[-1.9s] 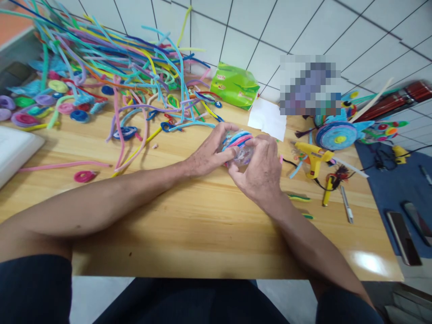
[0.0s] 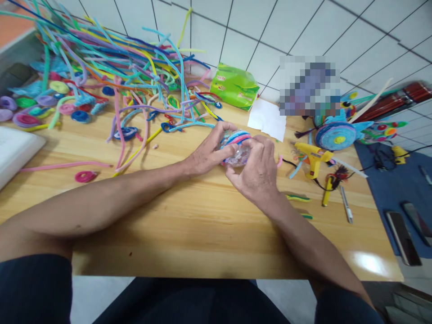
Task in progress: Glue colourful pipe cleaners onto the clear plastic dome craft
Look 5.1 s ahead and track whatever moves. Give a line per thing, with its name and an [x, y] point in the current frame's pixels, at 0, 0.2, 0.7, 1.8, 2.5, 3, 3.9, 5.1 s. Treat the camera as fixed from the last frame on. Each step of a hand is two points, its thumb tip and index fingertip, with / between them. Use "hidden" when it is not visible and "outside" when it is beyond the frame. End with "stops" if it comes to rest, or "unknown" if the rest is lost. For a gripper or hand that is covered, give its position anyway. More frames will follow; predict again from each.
light purple pipe cleaner: hidden hidden hidden hidden hidden hidden [249, 135] [247, 152]
left hand: [240, 148]/[236, 131] [240, 148]/[236, 131] [239, 148]/[236, 131] [236, 157]/[239, 129] [238, 149]/[236, 130] [236, 151]/[236, 130] [236, 148]/[234, 131] [239, 157]/[244, 139]
right hand: [233, 164]/[239, 142] [233, 164]/[239, 142] [233, 163]/[240, 142] [237, 161]/[242, 139] [234, 161]/[239, 140] [233, 162]/[241, 139] [239, 157]/[244, 140] [250, 151]/[252, 155]

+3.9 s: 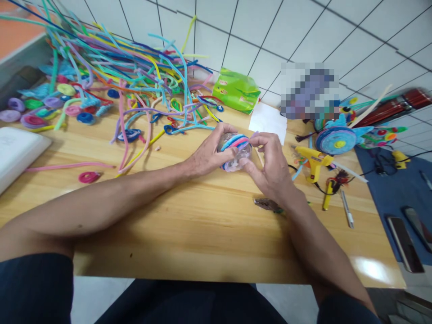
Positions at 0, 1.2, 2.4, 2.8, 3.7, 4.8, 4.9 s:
light purple pipe cleaner: [250, 139] [249, 155] stops
left hand: [237, 151]/[235, 134] [240, 160]/[246, 143] [242, 159]/[242, 140] [242, 160]/[242, 141] [244, 161]/[243, 140] stops
right hand: [240, 160]/[246, 144] [251, 154]/[253, 158] [251, 153]/[253, 154] [252, 152]/[254, 156] stops

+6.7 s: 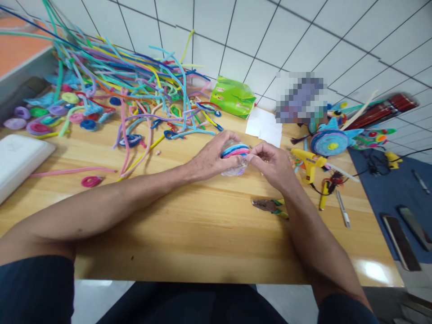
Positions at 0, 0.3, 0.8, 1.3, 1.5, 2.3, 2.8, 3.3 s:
left hand: [245, 159]/[239, 145] [241, 158]/[239, 141] [243, 158]/[240, 144] [241, 160]/[241, 143] [241, 162]/[243, 144] [246, 158]/[247, 144] [239, 167]/[248, 142] [242, 167]/[247, 144]

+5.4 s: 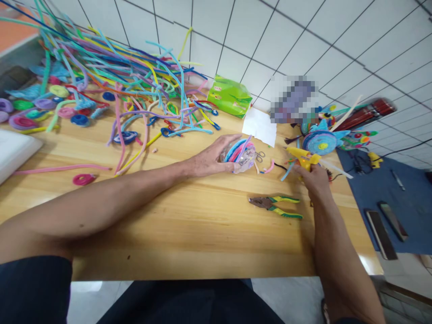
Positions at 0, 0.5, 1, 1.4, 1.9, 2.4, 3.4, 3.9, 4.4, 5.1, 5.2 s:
yellow hot glue gun: [304, 157] [286, 171] [274, 176] [274, 176] [276, 175] [274, 177] [307, 162] [312, 159] [309, 158] [302, 156] [302, 156]
right hand: [292, 161]/[297, 167] [274, 174]/[270, 168] [268, 180]/[263, 172] [269, 180]/[264, 175] [269, 179]/[265, 177] [268, 181]/[265, 176] [286, 168]/[288, 164] [298, 159]/[304, 165] unknown

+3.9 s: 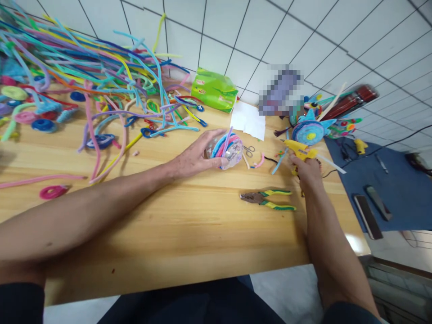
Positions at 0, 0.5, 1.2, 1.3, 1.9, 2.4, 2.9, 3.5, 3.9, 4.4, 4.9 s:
yellow hot glue gun: [300, 150] [297, 150] [289, 148] stops
light purple pipe cleaner: [227, 141] [228, 143] [234, 147] stops

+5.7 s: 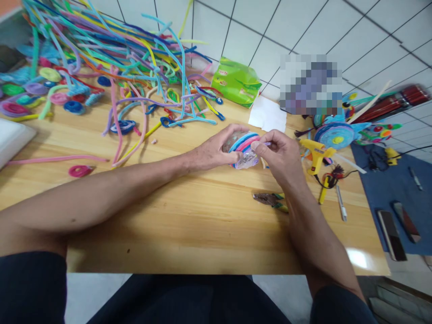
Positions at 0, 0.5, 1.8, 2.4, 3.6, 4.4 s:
left hand: [247, 160]/[252, 133] [248, 161]/[252, 133] [247, 152]/[246, 135] [245, 155]/[250, 131] [248, 156]/[246, 138] [250, 152]/[247, 137]

